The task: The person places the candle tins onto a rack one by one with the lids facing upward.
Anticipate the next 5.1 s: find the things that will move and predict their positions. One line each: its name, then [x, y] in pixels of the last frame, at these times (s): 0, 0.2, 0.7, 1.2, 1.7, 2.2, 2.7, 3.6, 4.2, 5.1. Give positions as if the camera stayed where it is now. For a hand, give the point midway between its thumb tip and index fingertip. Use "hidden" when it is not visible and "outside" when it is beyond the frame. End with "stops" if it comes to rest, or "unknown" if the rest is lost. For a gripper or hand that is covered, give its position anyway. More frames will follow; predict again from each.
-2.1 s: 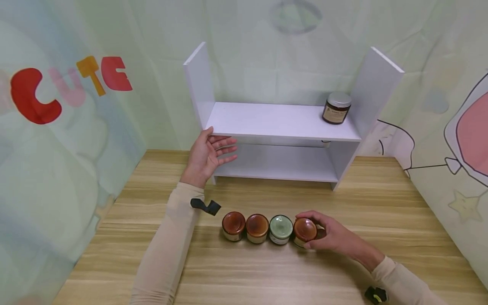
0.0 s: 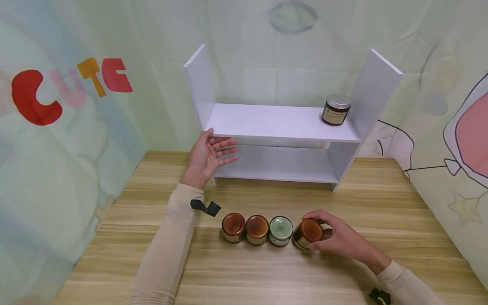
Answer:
right hand: [295, 230] [298, 229] [304, 229] [306, 232] [303, 232] [298, 229] [294, 230] stops

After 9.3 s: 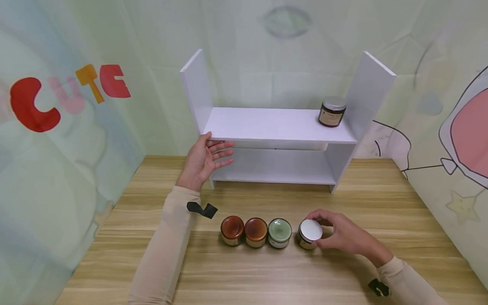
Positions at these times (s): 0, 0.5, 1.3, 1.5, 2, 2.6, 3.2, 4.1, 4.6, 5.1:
amber candle jar with silver lid: [310, 234] [310, 234] [309, 235] [310, 234] [309, 235] [308, 234] [308, 234] [309, 223] [309, 218] [311, 209]
right hand: [298, 231] [299, 231] [299, 231] [299, 231] [298, 231] [298, 230] [297, 230] [299, 217] [299, 211] [301, 203]

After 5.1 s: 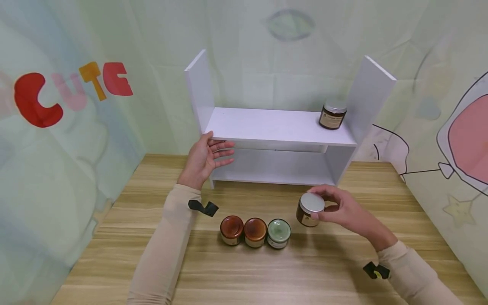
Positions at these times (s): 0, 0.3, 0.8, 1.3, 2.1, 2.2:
amber candle jar with silver lid: [310, 210] [311, 206] [314, 198] [316, 187] [316, 164] [315, 161]
right hand: [301, 204] [302, 201] [305, 194] [307, 182] [307, 158] [306, 156]

